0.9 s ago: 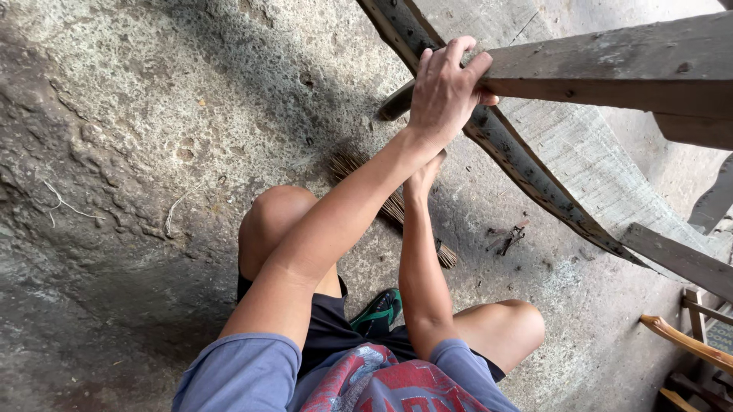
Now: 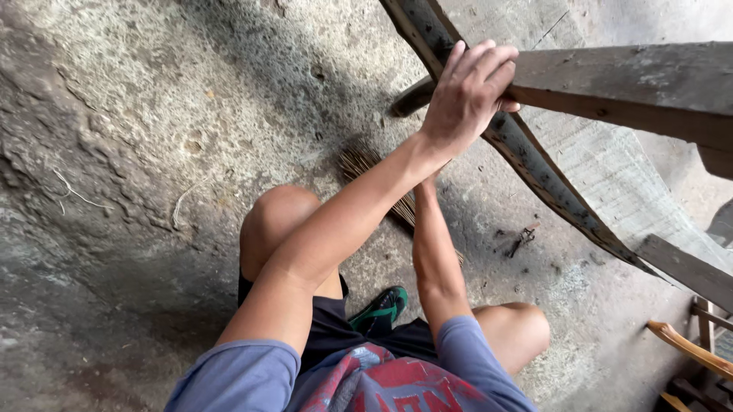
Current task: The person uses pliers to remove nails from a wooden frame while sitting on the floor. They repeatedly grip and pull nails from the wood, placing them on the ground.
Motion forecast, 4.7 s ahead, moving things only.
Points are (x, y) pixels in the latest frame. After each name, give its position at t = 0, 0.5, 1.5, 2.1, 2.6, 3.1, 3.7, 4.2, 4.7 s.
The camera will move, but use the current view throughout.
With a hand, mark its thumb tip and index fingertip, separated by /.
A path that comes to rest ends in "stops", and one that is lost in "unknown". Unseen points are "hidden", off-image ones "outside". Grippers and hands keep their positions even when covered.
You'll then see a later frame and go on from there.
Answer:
pincer pliers with orange handles: hidden (437, 157) hidden (407, 176) (490, 245) (516, 260) (464, 282) (445, 264) (443, 251)
thin curved dark scrap strip: hidden hidden hidden hidden (469, 206) (503, 212) (477, 261) (475, 249) (476, 254)
left hand: (515, 87)/(512, 67) (508, 91)/(498, 66) (506, 86)/(501, 65) (508, 85)/(501, 52) (507, 75)/(500, 48) (468, 58)/(467, 25) (476, 59)/(491, 36) (458, 8)/outside (436, 142)/(428, 150)
right hand: (424, 136)/(426, 135) (426, 148)/(423, 152) (425, 136)/(420, 151) (408, 168)/(410, 166) (483, 240)/(478, 251) (516, 254)/(508, 263) (469, 278)/(459, 279) (447, 265)/(441, 264) (440, 253)/(436, 251)

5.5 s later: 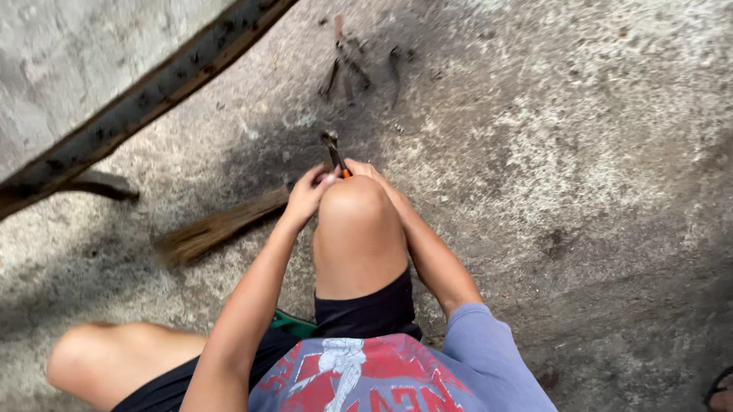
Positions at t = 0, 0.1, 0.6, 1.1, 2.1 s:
pincer pliers with orange handles: (337, 158) (330, 157) (283, 202) (269, 219) (251, 244)
left hand: (328, 176)/(325, 166) (331, 169)/(328, 161) (291, 190)/(279, 192) (274, 222)/(252, 215) (259, 250)/(240, 248)
right hand: (337, 179)/(342, 174) (330, 186)/(335, 175) (353, 136)/(356, 124) (369, 59)/(374, 46) (310, 98)/(348, 58)

